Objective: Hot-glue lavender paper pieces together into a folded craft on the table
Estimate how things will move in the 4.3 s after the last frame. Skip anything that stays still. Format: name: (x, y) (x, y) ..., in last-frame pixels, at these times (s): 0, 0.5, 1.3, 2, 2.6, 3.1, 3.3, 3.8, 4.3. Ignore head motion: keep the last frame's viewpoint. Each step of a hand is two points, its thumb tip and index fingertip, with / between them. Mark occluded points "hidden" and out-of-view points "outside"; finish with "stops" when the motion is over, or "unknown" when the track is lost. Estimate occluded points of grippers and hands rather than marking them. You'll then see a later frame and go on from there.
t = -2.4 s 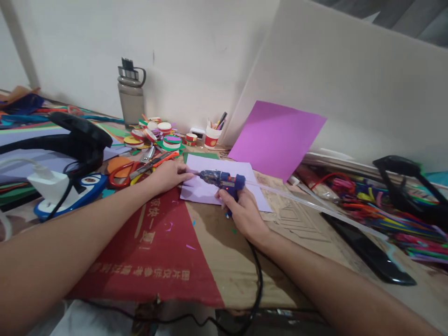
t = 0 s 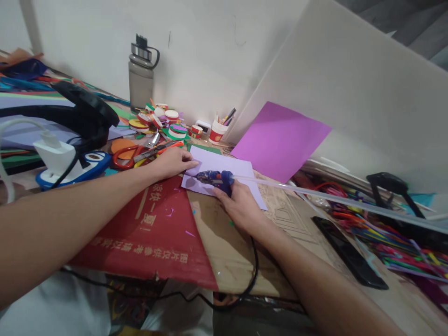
blue hot glue gun: (218, 179) (241, 168) (237, 169) stops
left hand: (199, 163)/(191, 169) (199, 177)/(193, 177) (192, 182)/(192, 185) (191, 180)/(194, 181) (192, 179)/(193, 182) (190, 177)/(192, 178) stops
right hand: (214, 186)/(215, 182) (236, 170)/(229, 179) (231, 170)/(226, 179) stops

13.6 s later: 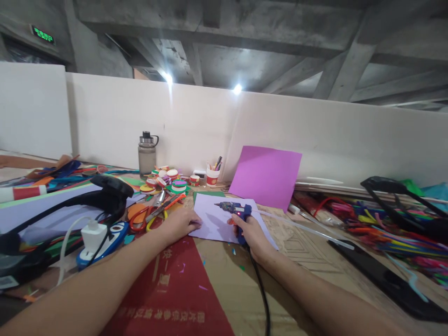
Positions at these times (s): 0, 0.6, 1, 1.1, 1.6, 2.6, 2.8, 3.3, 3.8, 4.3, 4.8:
blue hot glue gun: (238, 210) (239, 207) (236, 210) (235, 212) (238, 211) (215, 226) (212, 226) (215, 227) (220, 227) (221, 228) (214, 226)
left hand: (199, 226)/(201, 226) (202, 223)/(201, 224) (201, 227)/(204, 226) (201, 227)/(203, 227) (202, 219)/(197, 224) (203, 215)/(197, 222) stops
right hand: (233, 214)/(230, 222) (233, 213)/(230, 221) (231, 215)/(229, 224) (231, 216)/(229, 225) (235, 218)/(233, 226) (214, 235)/(215, 230) (211, 234)/(213, 229) (214, 234)/(215, 228) (218, 234)/(219, 229) (218, 235)/(220, 231) (213, 234)/(215, 228)

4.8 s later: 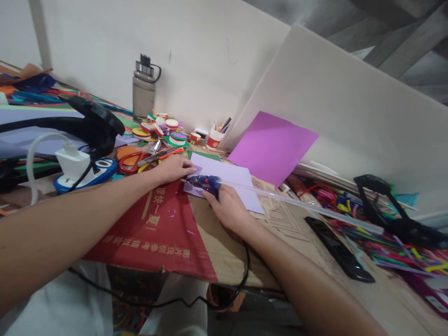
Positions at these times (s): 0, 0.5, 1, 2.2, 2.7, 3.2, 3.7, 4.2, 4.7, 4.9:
blue hot glue gun: (208, 183) (211, 185) (206, 183) (246, 171) (242, 174) stops
right hand: (205, 190)/(207, 185) (209, 192)/(210, 187) (205, 190)/(206, 186) (240, 173)/(235, 181) (237, 175)/(233, 183) stops

